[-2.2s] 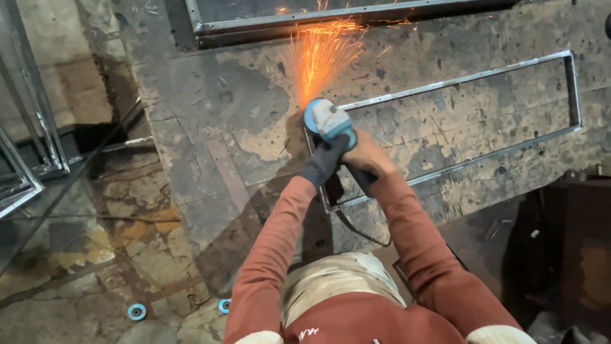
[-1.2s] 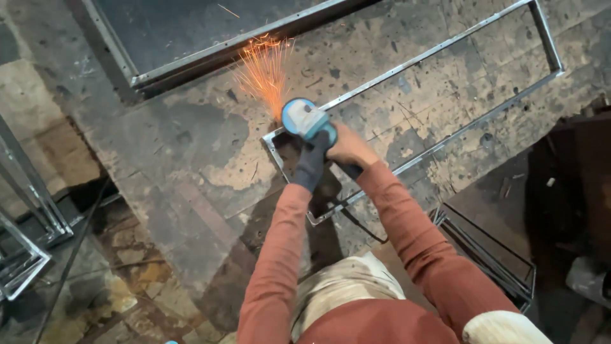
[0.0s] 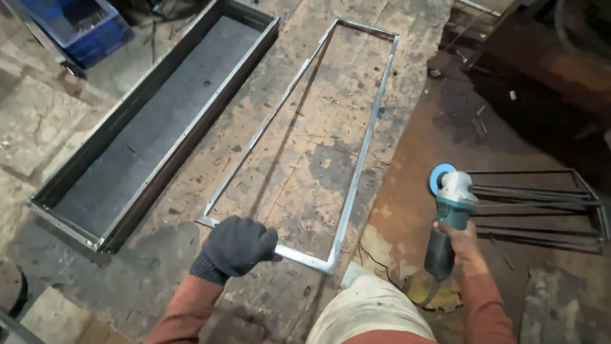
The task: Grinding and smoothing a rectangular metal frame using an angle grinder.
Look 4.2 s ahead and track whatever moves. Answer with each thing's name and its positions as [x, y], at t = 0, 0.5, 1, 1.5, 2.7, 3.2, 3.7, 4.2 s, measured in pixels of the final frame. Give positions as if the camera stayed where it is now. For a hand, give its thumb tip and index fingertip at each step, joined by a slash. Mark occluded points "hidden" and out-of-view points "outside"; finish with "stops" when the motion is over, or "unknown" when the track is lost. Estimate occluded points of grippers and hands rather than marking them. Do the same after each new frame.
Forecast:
teal angle grinder with blue disc: [451, 218] [446, 222] [451, 217] [448, 225] [449, 229] [449, 226] [450, 220] [429, 205]
rectangular metal frame: [313, 139] [270, 153] [274, 169] [292, 142] [312, 140] [318, 139] [317, 125] [318, 126]
left hand: [279, 258]/[263, 242] [236, 243]/[237, 243] [179, 293]/[189, 292] [193, 244]/[208, 244] [248, 252]/[244, 266] [255, 244]/[252, 261] [256, 241]/[253, 255] [279, 233]/[278, 240]
right hand: [438, 224]/[442, 222] [433, 228]/[441, 223] [438, 223]/[441, 219] [436, 231]/[438, 228] [437, 234]/[447, 229] [435, 233]/[440, 228] [437, 226]/[454, 218] [416, 217]/[421, 198]

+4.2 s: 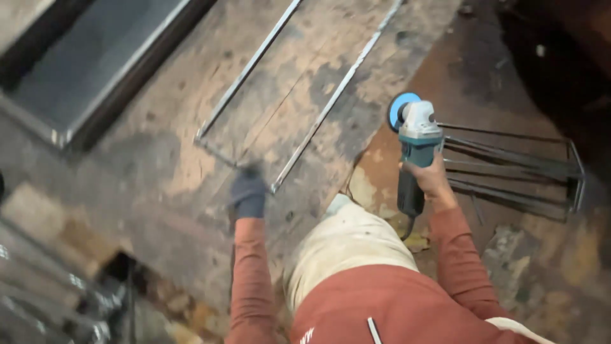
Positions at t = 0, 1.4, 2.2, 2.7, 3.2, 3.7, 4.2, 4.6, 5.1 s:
teal angle grinder with blue disc: [416, 155] [326, 132] [300, 132] [306, 133] stops
rectangular metal frame: [310, 57] [343, 28] stops
left hand: [257, 172]/[255, 178] [336, 123]/[327, 122] [306, 117]/[301, 119] [306, 122]/[300, 122] [308, 119]/[306, 116] [309, 123]/[309, 117] [311, 119]/[314, 114] [309, 122]/[314, 114] [307, 117]/[306, 111]
right hand: [401, 165]/[409, 147] [353, 145]/[314, 139] [318, 127]/[288, 137] [323, 131]/[299, 138] stops

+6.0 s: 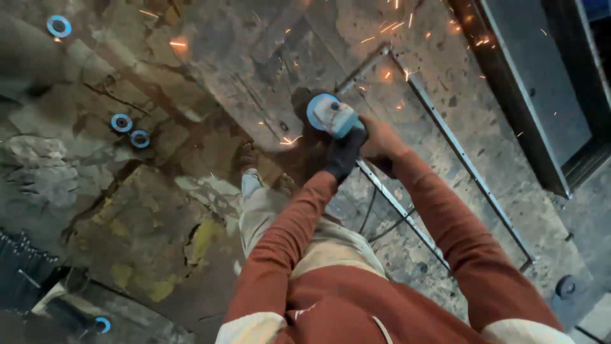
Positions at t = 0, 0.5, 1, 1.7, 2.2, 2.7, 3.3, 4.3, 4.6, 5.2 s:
teal angle grinder with blue disc: [350, 129] [361, 134] [346, 137] [359, 144] [360, 144] [357, 147] [345, 144] [360, 155] [355, 152] [355, 151]
left hand: [360, 135]/[363, 136] [372, 139]/[373, 136] [363, 143]/[364, 147] [369, 150]/[372, 147] [371, 146]/[372, 149] [367, 146]/[367, 143] [354, 142]/[354, 136] [366, 168]/[362, 170] [355, 167]/[351, 168] [359, 159]/[336, 168]
right hand: [357, 150]/[353, 124] [359, 155]/[362, 126] [349, 155]/[346, 128] [362, 168]/[357, 135] [363, 165]/[352, 138] [353, 166]/[349, 144] [345, 164]/[343, 135] [346, 169]/[366, 150] [344, 159]/[370, 149] [348, 157]/[364, 143]

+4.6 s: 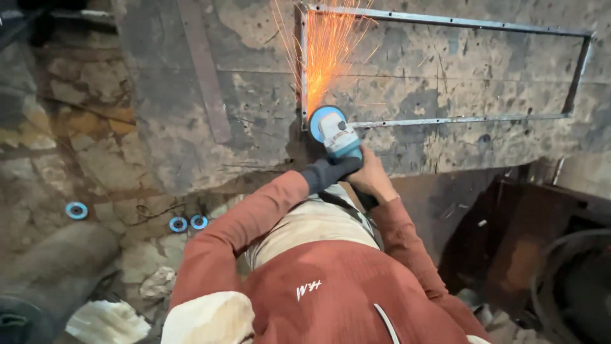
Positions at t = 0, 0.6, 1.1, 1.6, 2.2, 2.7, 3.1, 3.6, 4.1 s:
teal angle grinder with blue disc: [347, 154] [343, 161] [337, 109] [335, 90] [340, 73] [338, 70] [339, 71] [336, 65] [333, 68]
left hand: [357, 164]/[357, 161] [350, 167]/[340, 180] [342, 114]/[343, 118] [338, 93]/[343, 99] [345, 74]/[348, 77] [346, 75]/[342, 75] [345, 76]/[345, 78] [345, 68]/[343, 73] [341, 70]/[343, 70]
right hand: [339, 174]/[356, 145] [337, 177]/[345, 147] [332, 125]/[338, 102] [328, 101]/[338, 76] [329, 86]/[339, 61] [332, 84]/[339, 60] [329, 86]/[334, 64] [325, 84]/[329, 60] [321, 79]/[322, 61]

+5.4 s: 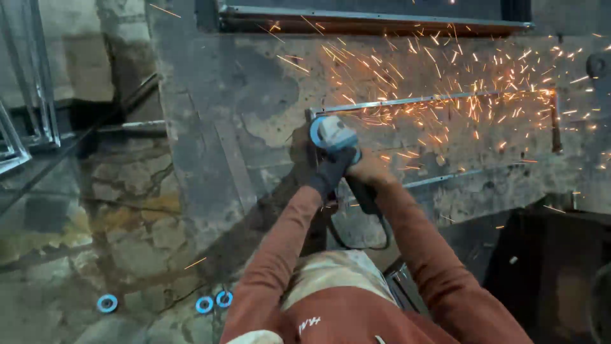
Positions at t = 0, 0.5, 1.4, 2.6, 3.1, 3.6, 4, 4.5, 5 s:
teal angle grinder with blue disc: [346, 156] [349, 141] [354, 146] [350, 150] [362, 160] [355, 136] [353, 130] [351, 128] [346, 125]
left hand: [351, 153]/[352, 148] [356, 139]/[358, 143] [354, 140]/[356, 142] [358, 142]/[360, 140] [367, 156]/[371, 156] [360, 137]/[365, 137] [356, 135]/[359, 135] [352, 131]/[355, 128] [346, 127]/[350, 137]
right hand: [340, 169]/[346, 150] [343, 160]/[343, 143] [348, 160]/[346, 140] [341, 165]/[342, 149] [359, 178]/[364, 166] [350, 154]/[353, 134] [348, 152]/[355, 124] [346, 146]/[357, 120] [345, 147]/[347, 119]

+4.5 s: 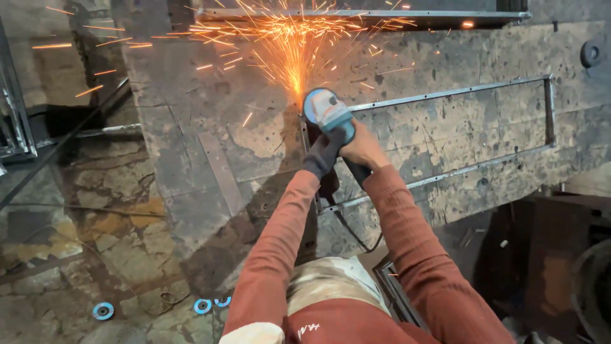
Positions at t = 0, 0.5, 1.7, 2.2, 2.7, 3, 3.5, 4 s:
teal angle grinder with blue disc: [340, 129] [335, 126] [335, 128] [342, 144] [335, 151] [336, 155] [328, 137] [347, 205]
left hand: [341, 131]/[345, 128] [336, 127]/[340, 137] [335, 128]/[337, 132] [348, 142]/[348, 151] [340, 150]/[336, 146] [338, 150]/[336, 143] [334, 143]/[329, 132] [345, 205]/[343, 202]
right hand: [334, 148]/[346, 120] [334, 148]/[336, 120] [334, 146]/[347, 116] [340, 159]/[346, 142] [334, 167]/[335, 143] [335, 169]/[333, 150] [327, 150]/[324, 138] [354, 224]/[354, 200]

